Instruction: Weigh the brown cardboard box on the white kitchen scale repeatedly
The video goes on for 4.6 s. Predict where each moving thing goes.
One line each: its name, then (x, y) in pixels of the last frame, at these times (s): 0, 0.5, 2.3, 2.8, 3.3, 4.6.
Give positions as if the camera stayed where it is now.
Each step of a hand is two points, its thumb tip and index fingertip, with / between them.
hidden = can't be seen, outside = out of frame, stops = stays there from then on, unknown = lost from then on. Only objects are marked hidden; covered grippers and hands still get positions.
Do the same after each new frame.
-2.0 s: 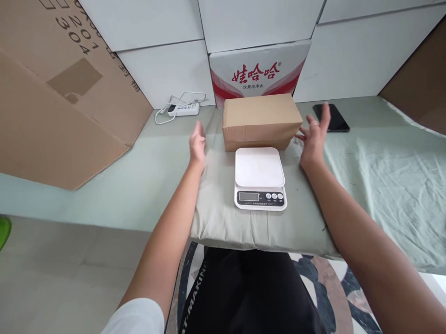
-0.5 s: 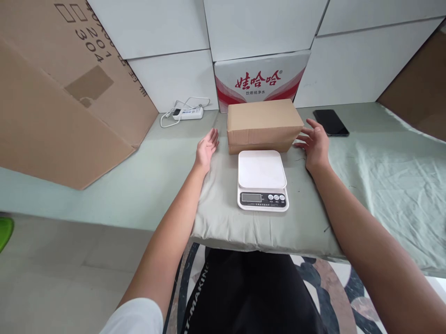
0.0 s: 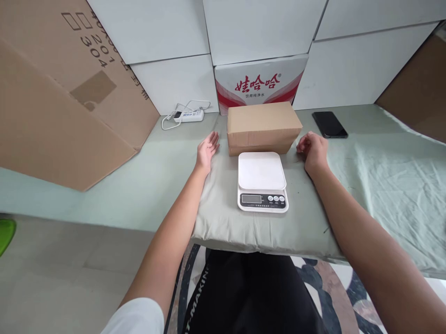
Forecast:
small brown cardboard box: (263, 127) (263, 127) (263, 127) (273, 116) (279, 150) (275, 149)
left hand: (211, 142)/(216, 130) (187, 132)/(196, 139) (222, 131)/(226, 135) (223, 145)/(232, 125) (227, 176)/(235, 153) (201, 155)/(212, 142)
right hand: (307, 126)/(304, 145) (305, 134)/(318, 148) (306, 126)/(306, 135) (299, 147)/(321, 110) (307, 172)/(325, 145) (352, 149)/(342, 156)

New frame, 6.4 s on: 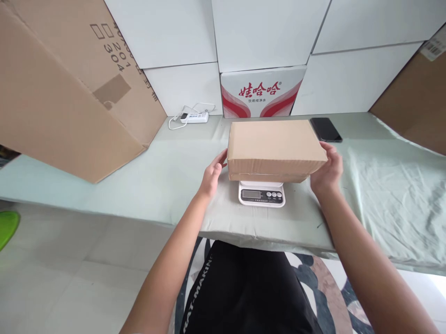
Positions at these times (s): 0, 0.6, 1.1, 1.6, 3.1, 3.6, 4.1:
small brown cardboard box: (275, 150) (276, 112) (265, 128) (264, 130) (264, 125) (278, 146) (272, 149)
left hand: (219, 160)/(229, 148) (225, 132)/(238, 123) unknown
right hand: (333, 147)/(319, 145) (323, 129)/(318, 102) (290, 131)/(287, 120) unknown

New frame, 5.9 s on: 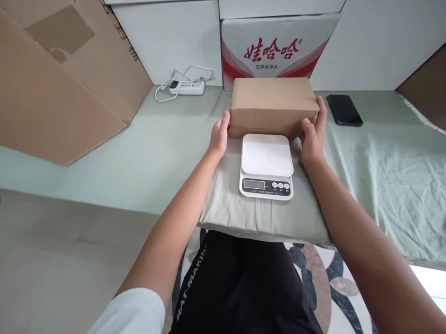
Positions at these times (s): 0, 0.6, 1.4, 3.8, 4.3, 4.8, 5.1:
small brown cardboard box: (273, 107) (274, 104) (285, 135) (274, 108) (274, 108) (275, 107) (285, 91)
left hand: (224, 109)/(237, 112) (229, 110)/(239, 109) (223, 156)/(234, 137) (165, 109)/(187, 98) (181, 108)/(202, 100) (225, 111)/(241, 110) (239, 123)/(240, 101)
right hand: (299, 119)/(310, 97) (304, 122)/(315, 94) (321, 172)/(347, 131) (364, 116)/(378, 106) (335, 112)/(333, 97) unknown

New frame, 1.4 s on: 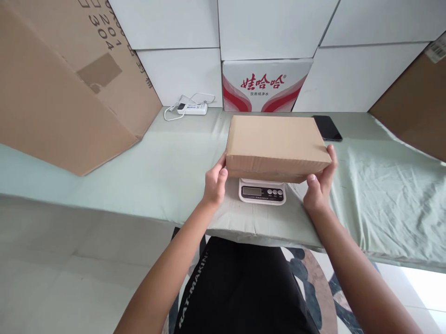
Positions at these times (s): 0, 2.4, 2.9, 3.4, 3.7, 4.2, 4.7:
small brown cardboard box: (276, 148) (267, 125) (267, 125) (268, 125) (274, 113) (279, 143) (277, 142)
left hand: (225, 166)/(233, 150) (174, 127)/(192, 118) (188, 126)/(206, 119) (225, 129)/(238, 128) (237, 139)/(237, 121) (235, 165)/(235, 144) (228, 164)/(225, 140)
right hand: (306, 178)/(324, 145) (341, 133)/(352, 125) (316, 130)/(314, 117) unknown

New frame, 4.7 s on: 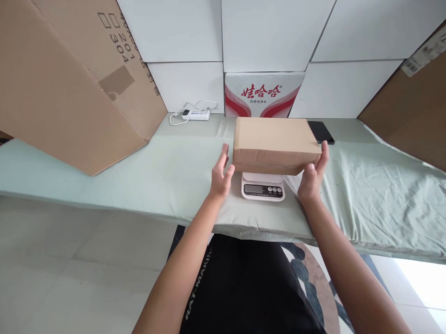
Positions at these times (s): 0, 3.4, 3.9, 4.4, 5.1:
small brown cardboard box: (275, 146) (277, 143) (271, 114) (267, 129) (266, 129)
left hand: (232, 164)/(229, 143) (230, 155)/(235, 140) (227, 125)/(237, 126) unknown
right hand: (307, 166)/(320, 140) (340, 189)/(345, 165) unknown

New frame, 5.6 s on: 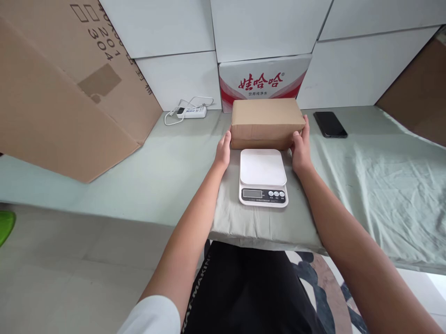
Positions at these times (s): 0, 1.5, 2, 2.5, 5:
small brown cardboard box: (266, 123) (287, 136) (267, 126) (268, 128) (269, 124)
left hand: (228, 127)/(239, 127) (216, 157)/(231, 141) (230, 129)/(235, 136) unknown
right hand: (295, 131)/(295, 115) (333, 164)/(350, 129) (293, 136)/(301, 120) (303, 135)/(314, 117) (300, 134)/(305, 111)

